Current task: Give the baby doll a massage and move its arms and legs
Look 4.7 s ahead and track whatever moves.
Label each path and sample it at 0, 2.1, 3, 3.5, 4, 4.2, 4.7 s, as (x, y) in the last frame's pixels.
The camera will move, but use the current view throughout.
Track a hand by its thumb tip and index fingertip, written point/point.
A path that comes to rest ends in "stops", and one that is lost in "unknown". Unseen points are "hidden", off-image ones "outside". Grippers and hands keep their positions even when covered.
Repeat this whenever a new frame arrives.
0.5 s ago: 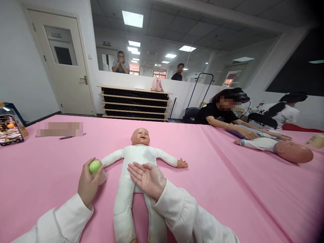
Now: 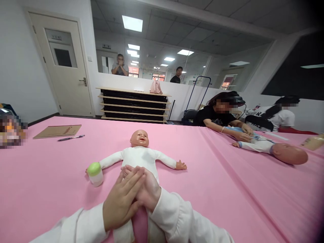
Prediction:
left hand: (142, 198)/(146, 176) (168, 179)/(165, 151) (134, 128)/(136, 127) unknown
right hand: (144, 162)/(140, 154) (153, 162)/(163, 149) (153, 129)/(152, 127) (147, 131)/(145, 131) (149, 133)/(148, 131) stops

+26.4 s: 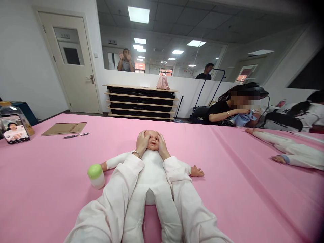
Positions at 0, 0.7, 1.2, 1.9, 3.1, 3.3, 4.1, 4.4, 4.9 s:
left hand: (149, 134)/(147, 130) (150, 135)/(147, 130) (145, 134)/(147, 130) (143, 134)/(144, 130) (149, 143)/(145, 133) (152, 147)/(145, 133) (149, 143)/(146, 133) (151, 145)/(146, 133) (149, 143)/(146, 133)
right hand: (157, 135)/(156, 132) (156, 136)/(156, 132) (158, 138)/(156, 132) (157, 135)/(156, 131) (155, 142)/(157, 134) stops

